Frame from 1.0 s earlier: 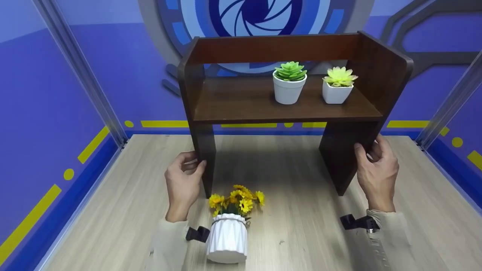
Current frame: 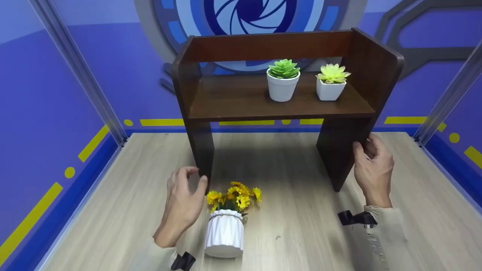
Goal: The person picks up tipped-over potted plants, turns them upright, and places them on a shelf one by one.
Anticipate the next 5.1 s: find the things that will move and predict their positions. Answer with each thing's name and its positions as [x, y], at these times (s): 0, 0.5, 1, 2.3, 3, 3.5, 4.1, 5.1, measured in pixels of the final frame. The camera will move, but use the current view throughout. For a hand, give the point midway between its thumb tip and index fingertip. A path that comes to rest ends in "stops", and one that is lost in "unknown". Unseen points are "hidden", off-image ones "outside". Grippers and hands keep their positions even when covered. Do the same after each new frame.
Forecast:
white ribbed pot with yellow flowers: [227, 220] [227, 220] [230, 219] [231, 220] [233, 217] [233, 214] [232, 206] [229, 187]
left hand: [204, 176] [223, 200] [236, 216] [235, 223] [239, 227] [239, 227] [239, 221] [237, 204]

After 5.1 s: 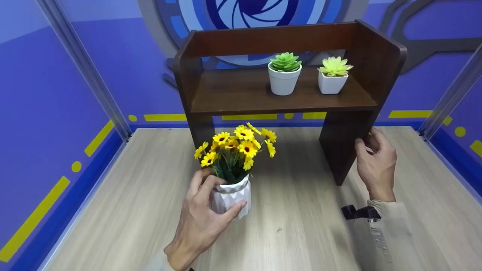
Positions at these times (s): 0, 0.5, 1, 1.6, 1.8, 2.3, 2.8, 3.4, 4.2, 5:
white ribbed pot with yellow flowers: [231, 180] [227, 166] [224, 153] [224, 132] [224, 123] [224, 107] [228, 90] [231, 74] [234, 59] [234, 56]
left hand: [239, 197] [234, 186] [232, 175] [234, 155] [234, 147] [234, 131] [238, 114] [241, 96] [244, 81] [244, 76]

